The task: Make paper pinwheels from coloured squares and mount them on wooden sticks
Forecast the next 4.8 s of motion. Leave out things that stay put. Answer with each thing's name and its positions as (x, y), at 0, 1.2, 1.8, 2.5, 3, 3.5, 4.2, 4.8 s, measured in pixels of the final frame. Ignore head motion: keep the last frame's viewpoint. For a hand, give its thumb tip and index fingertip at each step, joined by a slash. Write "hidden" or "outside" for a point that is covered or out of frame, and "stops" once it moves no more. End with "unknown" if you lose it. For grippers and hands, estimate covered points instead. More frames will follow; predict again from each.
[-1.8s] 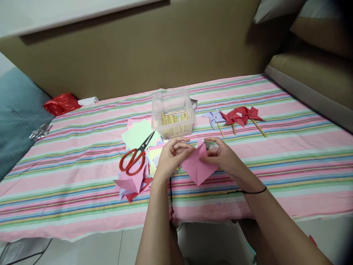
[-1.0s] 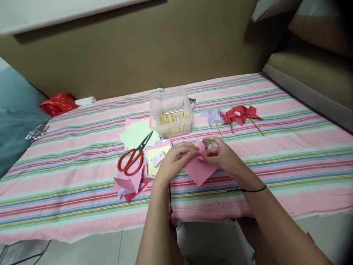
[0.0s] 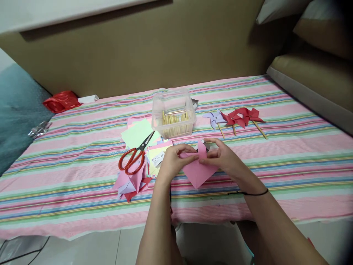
left hand: (200, 156)/(197, 154) (198, 146)/(185, 138) (188, 139)/(182, 137) (199, 148)/(186, 138) (197, 151)/(183, 141) unknown
right hand: (200, 159)/(204, 141) (201, 149)/(210, 136) (206, 145)/(216, 134) (202, 148)/(212, 135) (200, 151)/(211, 134) (201, 153)/(210, 135) (211, 142)/(220, 133) (210, 142)/(220, 133)

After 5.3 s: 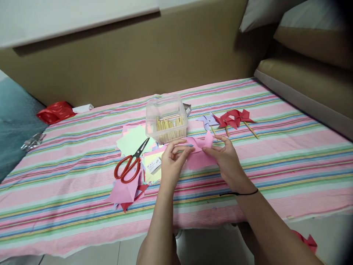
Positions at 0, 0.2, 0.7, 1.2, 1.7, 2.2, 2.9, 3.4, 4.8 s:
left hand: (192, 149)/(186, 142) (194, 151)/(183, 145) (198, 153)/(185, 148) (197, 152)/(182, 145) (195, 152)/(180, 145) (195, 153)/(180, 145) (193, 152)/(176, 147) (194, 154)/(177, 148) (196, 169)/(185, 155)
right hand: (202, 147)/(215, 136) (201, 147)/(213, 136) (199, 150)/(209, 137) (197, 151)/(207, 138) (195, 151)/(206, 138) (195, 151)/(206, 138) (194, 152)/(203, 138) (194, 155)/(203, 140) (200, 161)/(199, 146)

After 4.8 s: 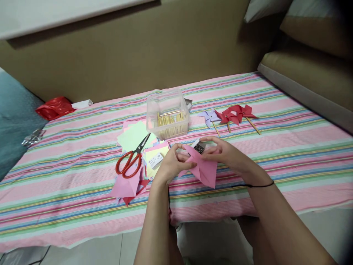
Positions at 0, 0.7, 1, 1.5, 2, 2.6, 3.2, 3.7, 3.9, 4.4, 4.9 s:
left hand: (198, 164)/(187, 151) (187, 151)/(170, 146) (191, 152)/(173, 146) (192, 151)/(174, 145) (192, 150)/(174, 145) (194, 151)/(177, 144) (195, 151)/(177, 142) (193, 152)/(177, 144) (194, 159)/(181, 147) (197, 161)/(185, 149) (196, 148)/(182, 139)
right hand: (201, 156)/(200, 142) (200, 149)/(198, 151) (195, 151)/(197, 151) (193, 150)/(198, 151) (193, 149)/(204, 141) (194, 149)/(206, 132) (194, 149)/(207, 132) (194, 151)/(204, 132) (196, 155)/(203, 133) (196, 162)/(200, 137) (196, 146)/(209, 131)

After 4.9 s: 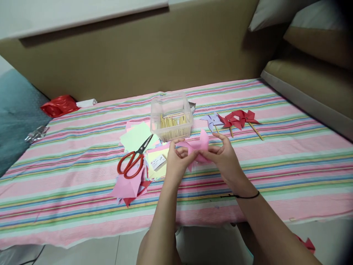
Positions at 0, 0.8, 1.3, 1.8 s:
left hand: (200, 151)/(185, 141) (177, 146)/(160, 142) (176, 148)/(160, 143) (174, 148)/(157, 144)
right hand: (200, 149)/(212, 134) (205, 150)/(205, 154) (199, 153)/(198, 158) (199, 152)/(197, 156)

